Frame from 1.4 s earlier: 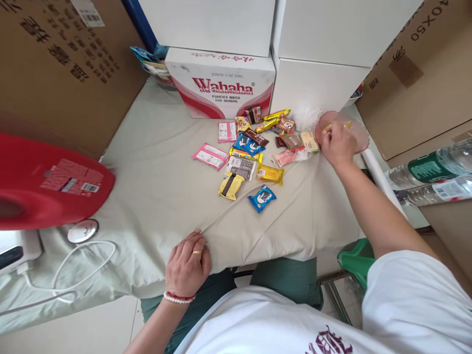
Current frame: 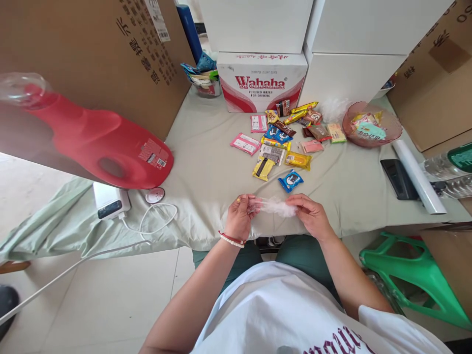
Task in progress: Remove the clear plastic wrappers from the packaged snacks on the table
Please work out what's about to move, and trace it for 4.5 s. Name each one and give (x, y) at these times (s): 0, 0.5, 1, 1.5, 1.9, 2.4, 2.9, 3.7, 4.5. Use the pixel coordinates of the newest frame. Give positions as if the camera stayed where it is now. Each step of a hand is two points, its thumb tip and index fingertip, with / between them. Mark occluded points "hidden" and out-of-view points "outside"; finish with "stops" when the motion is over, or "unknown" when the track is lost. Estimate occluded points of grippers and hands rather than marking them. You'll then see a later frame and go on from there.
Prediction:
clear plastic wrap sheet: (274, 207) (267, 210) (259, 207) (271, 223) (261, 216) (245, 202) (268, 198) (286, 191) (296, 198)
left hand: (249, 192)/(253, 199) (247, 193)/(252, 199) (211, 177)/(220, 187) (230, 180)/(244, 182) (255, 193)/(251, 198) (234, 179)/(236, 190) (249, 178)/(247, 189) (282, 191)/(277, 188) (291, 199)/(292, 196)
right hand: (290, 210)/(286, 206) (264, 219)/(267, 200) (299, 220)/(295, 222) (261, 223)/(252, 211) (258, 207)/(257, 202) (285, 184)/(283, 185) (291, 187)/(290, 189) (296, 194)/(298, 195) (305, 186)/(308, 192)

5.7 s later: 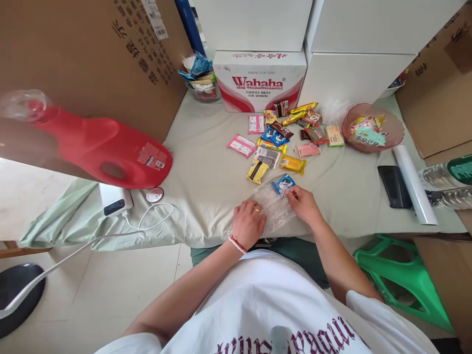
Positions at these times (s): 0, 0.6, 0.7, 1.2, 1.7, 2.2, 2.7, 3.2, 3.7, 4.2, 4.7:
clear plastic wrap sheet: (274, 209) (267, 205) (268, 204) (271, 209) (266, 209) (266, 209) (266, 209) (266, 209) (266, 209) (266, 209) (256, 218)
orange-brown snack packet: (313, 117) (313, 117) (313, 117) (313, 117) (313, 117) (313, 117) (313, 117) (310, 120) (299, 139) (255, 199) (250, 203)
blue snack packet: (279, 140) (279, 140) (279, 140) (279, 140) (279, 140) (275, 137) (274, 165) (292, 146) stops
left hand: (265, 213)/(263, 210) (230, 186)/(232, 189) (231, 186)/(231, 187) (253, 203)/(254, 191) (239, 213)/(240, 194) (239, 214)/(241, 196) (239, 214)/(239, 193) (238, 214)/(239, 193) (240, 214)/(240, 193) (241, 214)/(238, 193) (218, 238)/(236, 217)
right hand: (284, 191)/(289, 199) (296, 209)/(296, 210) (299, 208)/(301, 213) (290, 195)/(295, 186) (308, 176)/(310, 180) (282, 139)/(276, 133) (275, 168)/(271, 162) (306, 119)/(313, 117) (294, 148)/(299, 140) (259, 208)/(257, 205) (280, 245)/(275, 230)

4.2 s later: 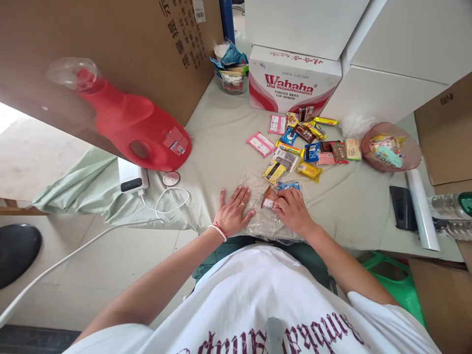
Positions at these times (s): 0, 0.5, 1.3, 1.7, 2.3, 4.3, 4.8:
clear plastic wrap sheet: (270, 214) (268, 217) (279, 205) (275, 203) (269, 198) hidden (411, 151)
orange-brown snack packet: (271, 199) (268, 202) (268, 202) (268, 202) (260, 195) hidden (411, 151)
left hand: (252, 210)/(252, 190) (228, 230)/(248, 213) (246, 190)/(249, 187) (248, 190)/(246, 179) (245, 184)/(244, 185) (243, 208)/(246, 202) (242, 208)/(246, 203)
right hand: (272, 208)/(270, 205) (288, 247)/(284, 232) (303, 195)/(305, 195) (262, 176)/(261, 177) (261, 208)/(251, 201) unknown

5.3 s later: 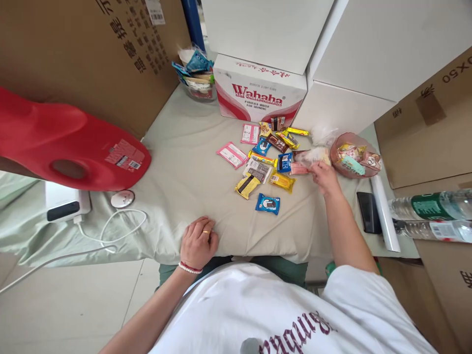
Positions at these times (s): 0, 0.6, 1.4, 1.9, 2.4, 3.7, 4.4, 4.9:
clear plastic wrap sheet: (308, 166) (261, 219) (247, 223) (284, 232) (239, 218) (232, 222) (254, 229) (241, 229)
left hand: (212, 230)/(217, 224) (259, 217)/(258, 206) (230, 215)/(226, 215) (214, 203)/(221, 207) (216, 202)/(213, 210) (195, 209)/(193, 212) (230, 225)/(222, 199) (224, 233)/(217, 204)

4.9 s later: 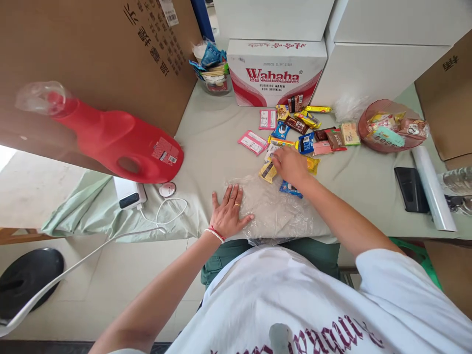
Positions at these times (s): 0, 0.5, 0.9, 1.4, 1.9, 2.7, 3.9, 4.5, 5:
clear plastic wrap sheet: (274, 210) (274, 210) (274, 210) (274, 210) (274, 210) (260, 220) (262, 220) (259, 217) (264, 216)
pink snack packet: (252, 143) (257, 121) (263, 118) (255, 122) (296, 213) (262, 208) (261, 213) (264, 211) (264, 211)
pink snack packet: (268, 119) (268, 119) (264, 122) (255, 121) (294, 207) (262, 205) (261, 210) (264, 208) (264, 208)
left hand: (253, 215)/(243, 188) (252, 215)/(244, 188) (253, 216)/(243, 188) (251, 216)/(242, 189) (243, 219)/(239, 190) (244, 232)/(240, 240) (232, 231)/(241, 216) (225, 212)/(228, 203) (244, 242)/(252, 228)
right hand: (272, 160)/(273, 159) (253, 128)/(266, 120) (260, 121)/(273, 116) (260, 141)/(264, 121) (299, 223)/(293, 200) (270, 215)/(262, 196) (267, 226)/(263, 202) (291, 232)/(282, 231) (285, 208)/(281, 209)

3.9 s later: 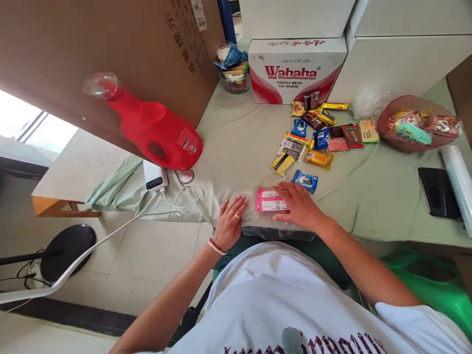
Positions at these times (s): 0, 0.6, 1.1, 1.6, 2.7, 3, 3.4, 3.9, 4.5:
clear plastic wrap sheet: (271, 208) (269, 205) (274, 205) (277, 200) (271, 201) (271, 202) (269, 201) (277, 200) (279, 207)
left hand: (242, 218)/(251, 204) (236, 199)/(239, 192) (252, 229)/(261, 216) (244, 201)/(247, 202) (237, 197)/(237, 188) (252, 202)/(250, 196) (247, 192)/(243, 184) (263, 206)/(269, 200) (269, 217)/(280, 203)
right hand: (276, 216)/(274, 192) (300, 222)/(291, 221) (295, 198)/(291, 199) (292, 182)/(285, 173) (268, 212)/(261, 205) (270, 198)/(264, 196) (267, 210)/(258, 207) (269, 218)/(260, 215) (298, 209)/(299, 209)

